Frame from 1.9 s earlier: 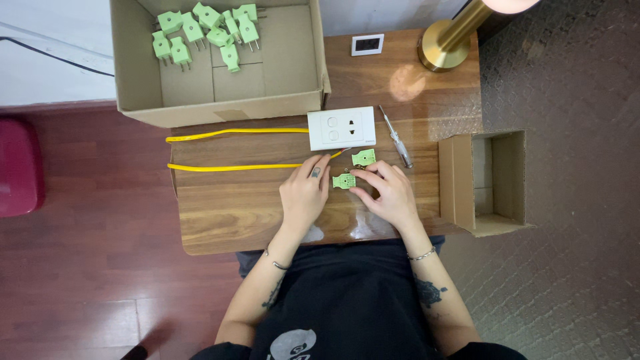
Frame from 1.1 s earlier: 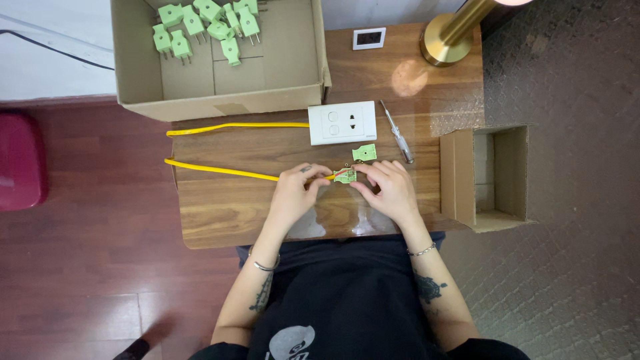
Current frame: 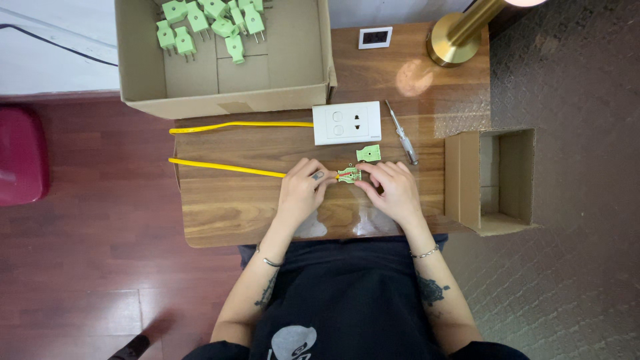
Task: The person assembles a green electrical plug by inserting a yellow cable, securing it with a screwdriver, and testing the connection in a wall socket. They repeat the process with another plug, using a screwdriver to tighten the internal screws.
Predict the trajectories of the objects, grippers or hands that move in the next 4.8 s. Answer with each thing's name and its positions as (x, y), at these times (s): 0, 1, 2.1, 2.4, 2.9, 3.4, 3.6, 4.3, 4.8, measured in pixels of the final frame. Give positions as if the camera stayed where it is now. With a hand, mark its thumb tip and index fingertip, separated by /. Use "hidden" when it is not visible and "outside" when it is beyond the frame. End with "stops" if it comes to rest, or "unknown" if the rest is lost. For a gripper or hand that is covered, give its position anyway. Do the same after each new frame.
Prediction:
right hand: (357, 183)/(357, 168) (358, 181)/(360, 167) (365, 177)/(363, 177) (365, 177)/(360, 177) (369, 179)/(360, 181) (372, 170)/(367, 168) (375, 170)/(364, 165) (371, 170)/(364, 167) (373, 168)/(372, 166)

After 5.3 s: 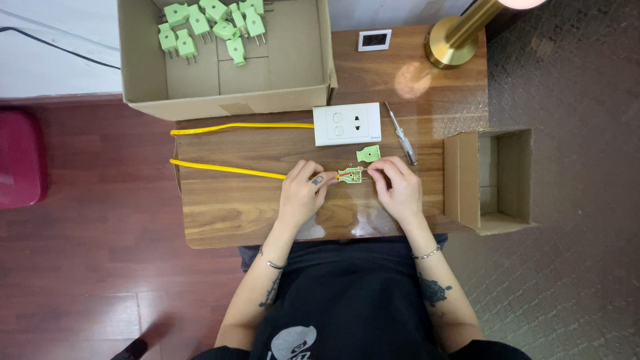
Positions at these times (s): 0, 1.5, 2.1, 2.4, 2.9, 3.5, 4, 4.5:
right hand: (370, 170)/(369, 170) (358, 178)/(359, 173) (360, 176)/(358, 172) (359, 176)/(358, 172) (374, 161)/(370, 158) (373, 167)/(372, 159) (383, 161)/(376, 150) (380, 162)/(380, 145)

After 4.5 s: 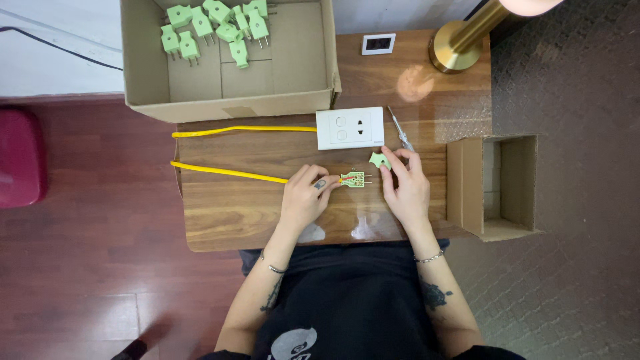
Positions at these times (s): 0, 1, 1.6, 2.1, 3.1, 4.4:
green plug cover: (379, 160) (361, 176) (353, 179) (353, 181) stops
left hand: (337, 180)/(336, 180) (337, 179)/(337, 179) (337, 180)/(337, 180) (342, 184)/(337, 182) (348, 185)/(348, 188) (340, 178)/(343, 178)
right hand: (383, 167)/(383, 149) (362, 185)/(363, 167) (356, 186)/(355, 171) (356, 188)/(355, 174) (359, 189)/(359, 188) (357, 191)/(356, 179)

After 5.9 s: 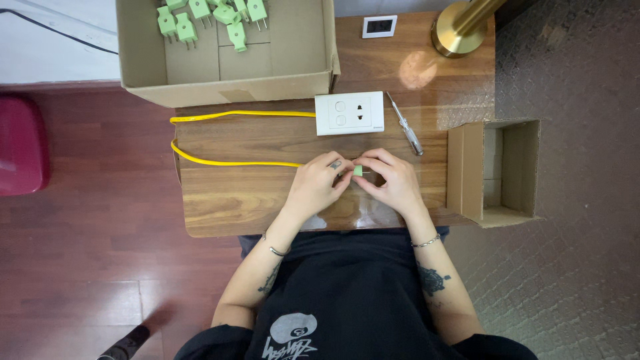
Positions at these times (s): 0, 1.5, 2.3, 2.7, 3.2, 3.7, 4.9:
green plug base: (357, 172) (356, 171) (353, 174) (354, 175) (357, 175) (345, 160) (342, 152)
green plug cover: (357, 170) (356, 170) (353, 172) (354, 173) (357, 173) (347, 160) (344, 153)
left hand: (348, 175)/(349, 171) (347, 179)/(345, 176) (341, 178)/(346, 176) (338, 180)/(348, 175) (347, 180)/(351, 172) (344, 170)/(345, 160) (343, 165)/(342, 152)
right hand: (355, 177)/(355, 165) (354, 177)/(354, 164) (356, 179)/(355, 166) (357, 181)/(356, 166) (360, 181)/(360, 162) (367, 158)/(363, 148) (352, 158)/(351, 159)

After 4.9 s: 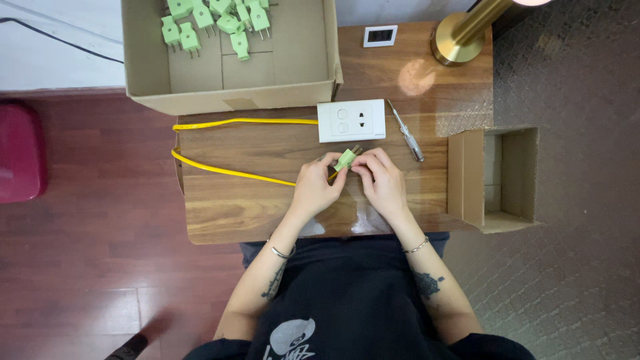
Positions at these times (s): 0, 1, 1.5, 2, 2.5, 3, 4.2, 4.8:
clear-handled tester screwdriver: (406, 132) (406, 132) (406, 132) (406, 133) (415, 157) (378, 182) (373, 179) (374, 176)
right hand: (354, 165)/(354, 166) (348, 163)/(354, 163) (394, 154)/(393, 151) (409, 148)/(417, 144) (424, 170)/(428, 167) (390, 193)/(387, 189) (381, 185)/(381, 183) (382, 181)/(383, 170)

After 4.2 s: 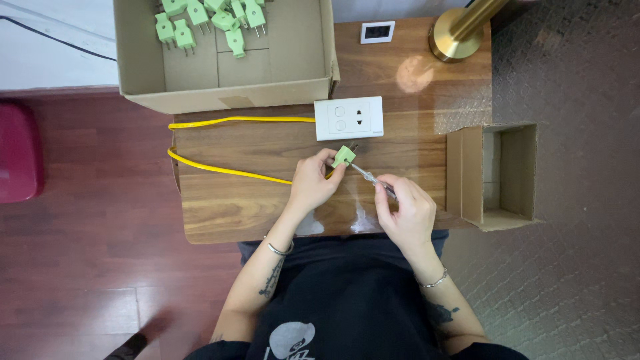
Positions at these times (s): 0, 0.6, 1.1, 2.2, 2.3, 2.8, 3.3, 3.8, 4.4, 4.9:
right hand: (379, 184)/(378, 182) (379, 180)/(381, 169) (377, 185)/(389, 182) (381, 183)/(380, 168) (378, 183)/(384, 168) (379, 179)/(383, 176) (377, 182)/(381, 172) (379, 175)/(383, 163) (382, 177)/(381, 163) (381, 180)/(381, 168)

